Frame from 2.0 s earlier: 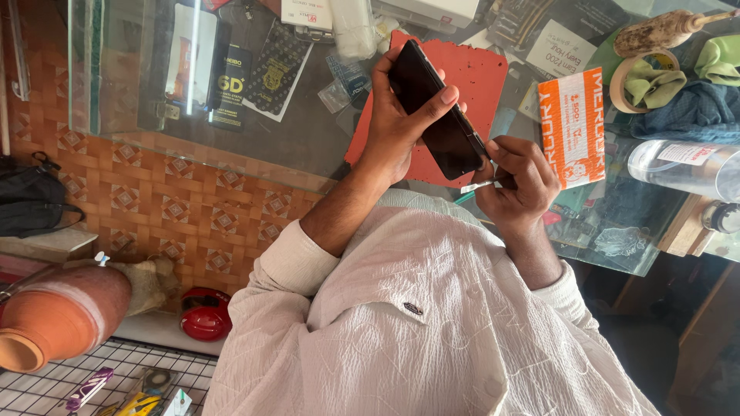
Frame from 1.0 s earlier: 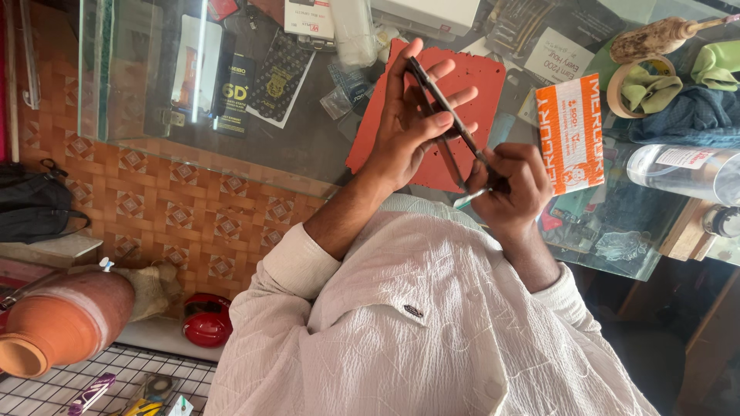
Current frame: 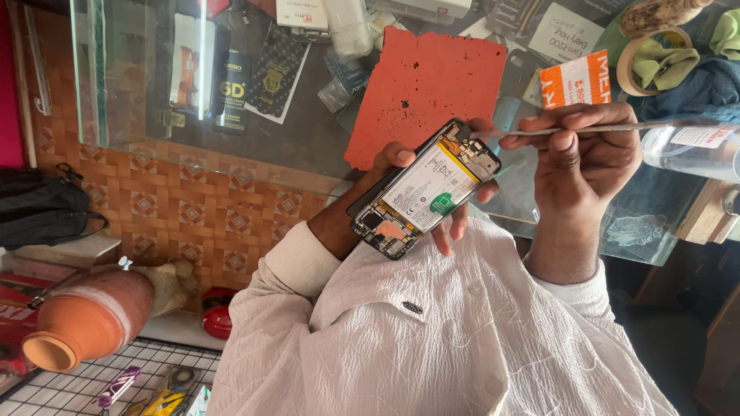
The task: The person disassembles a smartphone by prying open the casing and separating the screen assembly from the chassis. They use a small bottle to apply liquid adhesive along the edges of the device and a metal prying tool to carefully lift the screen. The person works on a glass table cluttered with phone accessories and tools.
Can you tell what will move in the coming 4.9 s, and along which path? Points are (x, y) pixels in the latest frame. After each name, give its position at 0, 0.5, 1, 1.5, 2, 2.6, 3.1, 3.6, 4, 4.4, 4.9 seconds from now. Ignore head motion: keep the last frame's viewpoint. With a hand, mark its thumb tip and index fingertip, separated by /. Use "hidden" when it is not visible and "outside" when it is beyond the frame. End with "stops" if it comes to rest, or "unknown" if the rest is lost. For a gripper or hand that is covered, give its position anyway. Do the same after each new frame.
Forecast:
opened smartphone with loose screen: (427, 188) (430, 191) (428, 191) (428, 192) (431, 191) (458, 151) (444, 117) (451, 114) (451, 113) (457, 111) (461, 112)
metal prying tool: (584, 129) (576, 130) (565, 129) (563, 128) (570, 135) (548, 131) (505, 106) (511, 113) (510, 105) (518, 93) (522, 85)
left hand: (407, 150)/(490, 131) (414, 150)/(481, 128) (410, 149)/(482, 134) (410, 148)/(489, 133) (418, 161)/(484, 133) (466, 185)/(471, 115) (471, 144)/(447, 82) (469, 130)/(441, 83) (471, 128)/(448, 97) (475, 126)/(466, 85) (478, 121)/(468, 79)
right hand: (567, 134)/(574, 123) (553, 135)/(559, 131) (546, 134)/(553, 127) (546, 132)/(555, 126) (550, 135)/(562, 126) (495, 153)/(505, 142) (462, 134)/(479, 117) (478, 123)/(489, 114) (480, 117)/(493, 107) (483, 113)/(499, 97) (485, 110)/(495, 91)

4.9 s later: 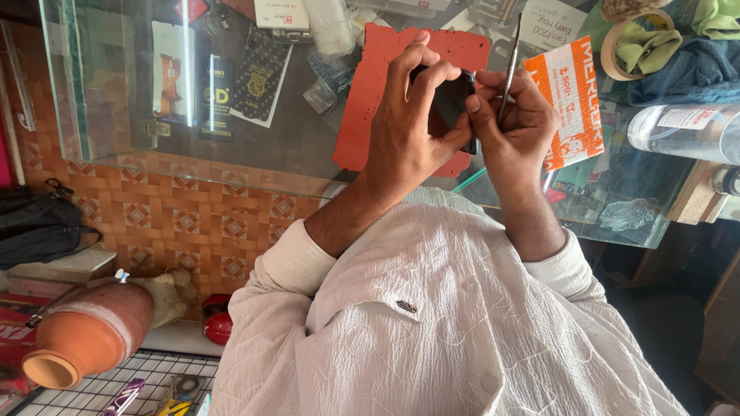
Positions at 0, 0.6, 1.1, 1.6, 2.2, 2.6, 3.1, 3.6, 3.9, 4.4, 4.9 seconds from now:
opened smartphone with loose screen: (449, 104) (450, 100) (444, 106) (435, 114) (432, 118) (432, 119) (445, 112) (464, 116) (472, 109) (475, 102) (465, 152)
metal prying tool: (509, 74) (514, 71) (517, 72) (500, 85) (485, 92) (484, 98) (503, 89) (525, 77) (504, 104) (533, 75) (530, 65)
left hand: (466, 113)/(453, 70) (467, 116)/(446, 58) (462, 106)/(435, 65) (450, 99)/(448, 82) (446, 104)/(448, 80) (445, 108)/(453, 81) (457, 108)/(453, 86) (478, 143)/(474, 100) (489, 171)/(487, 87) (462, 108)/(445, 60) (455, 119)/(465, 85)
right hand: (473, 101)/(482, 81) (477, 96)/(486, 75) (478, 98)/(489, 78) (463, 105)/(473, 83) (466, 108)/(475, 78) (466, 111)/(476, 82) (480, 106)/(489, 85) (497, 101)/(502, 86) (487, 142)/(503, 76) (511, 98)/(514, 73) (523, 117)/(516, 97)

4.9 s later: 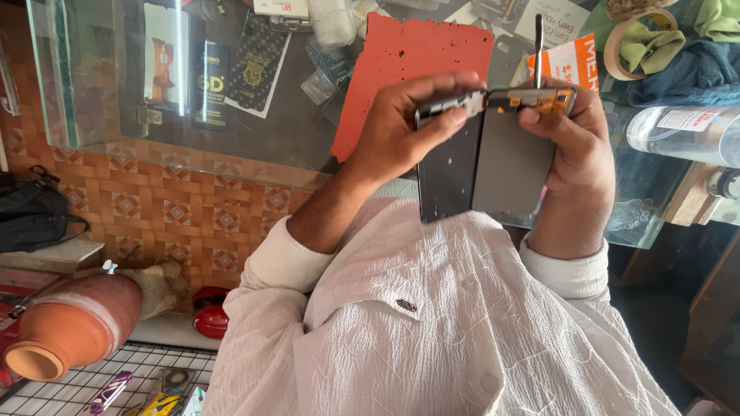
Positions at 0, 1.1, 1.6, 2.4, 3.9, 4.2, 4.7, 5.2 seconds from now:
opened smartphone with loose screen: (468, 150) (457, 163) (459, 148) (460, 153) (460, 151) (436, 127) (430, 113) (468, 147)
metal prying tool: (538, 64) (563, 206) (517, 195) (563, 121) (598, 154) (648, 154) (520, 127) (561, 115)
left hand: (459, 116)/(471, 82) (479, 143)/(472, 138) (468, 129)/(467, 118) (475, 133)/(470, 120) (480, 140)/(475, 126) (466, 144)/(472, 119) (463, 137)/(477, 109) (444, 146)/(430, 51)
right hand: (529, 116)/(521, 96) (538, 167)/(566, 171) (490, 147)/(506, 166) (527, 108)/(547, 108) (556, 130)/(568, 133) (592, 156)/(589, 145) (463, 155)/(481, 148) (522, 136)/(522, 136)

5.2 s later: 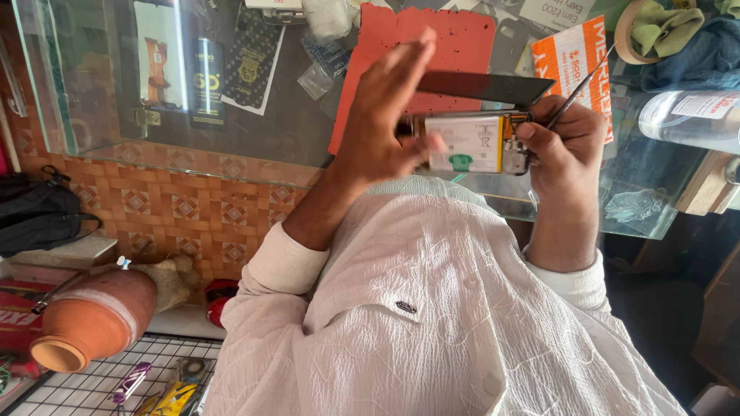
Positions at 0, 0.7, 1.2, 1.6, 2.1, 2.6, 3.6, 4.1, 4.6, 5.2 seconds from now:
opened smartphone with loose screen: (468, 141) (438, 78) (417, 104) (418, 104) (417, 111) (417, 113) (415, 125) stops
metal prying tool: (567, 104) (569, 81) (535, 111) (630, 161) (628, 181) (609, 190) (587, 179) (587, 176) (591, 169) (587, 163)
left hand: (441, 143)/(426, 42) (356, 138)/(413, 130) (445, 126)/(444, 98) (452, 131)/(448, 100) (453, 139)/(452, 110) (455, 139)/(454, 109) (456, 143)/(457, 124) stops
right hand: (525, 127)/(526, 127) (513, 119)/(518, 103) (513, 135)/(502, 127) (653, 157)/(611, 151) (598, 177)/(584, 160) (570, 165)/(576, 159) (557, 156)/(572, 150) (556, 152)/(568, 145) (556, 148)/(568, 140) (557, 147)/(567, 137)

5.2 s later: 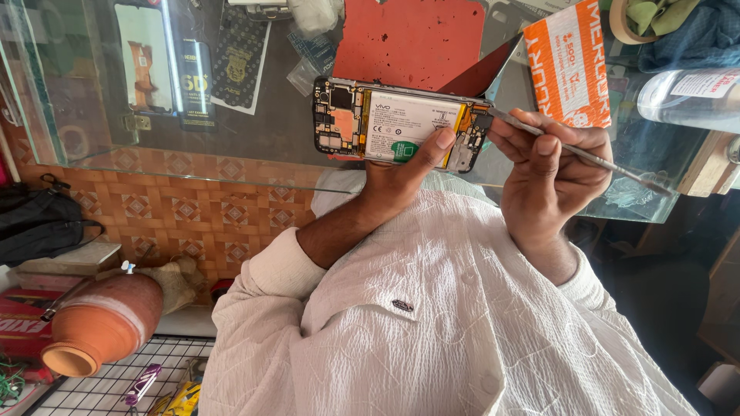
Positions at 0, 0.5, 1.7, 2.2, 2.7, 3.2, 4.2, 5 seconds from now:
opened smartphone with loose screen: (400, 125) (399, 123) (398, 138) (399, 135) (397, 124) (395, 129) (416, 84) (425, 89)
metal prying tool: (580, 154) (584, 153) (580, 183) (574, 184) (580, 184) (571, 183) (523, 109) (523, 109)
small round metal-rimmed container: outside outside outside outside outside outside outside (736, 178)
left hand: (444, 138)/(446, 123) (443, 140)/(444, 121) (447, 149)/(447, 120) (447, 148)/(448, 120) (442, 143)/(442, 119) (440, 143)/(440, 120) (445, 114)/(451, 62) (452, 117)/(460, 47)
right hand: (548, 138)/(559, 128) (549, 135)/(557, 125) (542, 152)/(560, 151) (539, 149)/(551, 151) (543, 149)/(557, 149) (534, 148)/(544, 145) (544, 134)/(553, 138) (711, 171)/outside

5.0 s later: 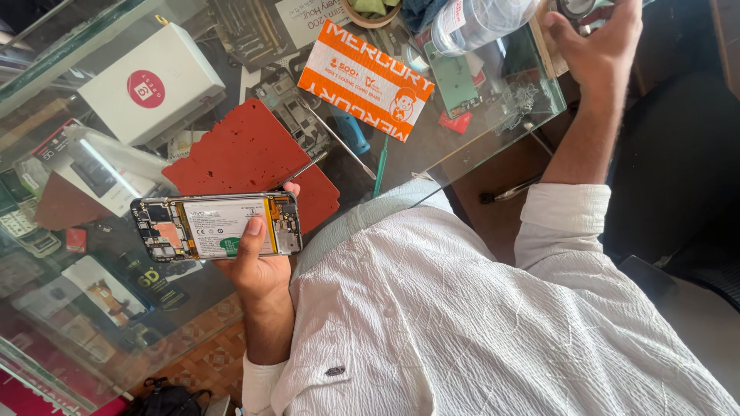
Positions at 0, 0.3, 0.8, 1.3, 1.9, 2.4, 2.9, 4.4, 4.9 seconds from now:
opened smartphone with loose screen: (217, 226) (217, 227) (210, 234) (208, 237) (207, 248) (227, 251) (222, 250) (222, 289) (221, 297)
small round metal-rimmed container: (582, 9) (586, 11) (570, 13) (517, 48) (497, 37) stops
left hand: (258, 220)/(219, 178) (258, 221)/(221, 178) (252, 226)/(214, 187) (251, 228)/(212, 195) (251, 241)/(219, 216) (263, 242)/(229, 226) (262, 244)/(222, 221) (262, 278)/(245, 265) (262, 282)/(251, 271)
right hand: (559, 20)/outside (607, 4)/outside (597, 14)/outside (499, 47)/(520, 9) outside unknown

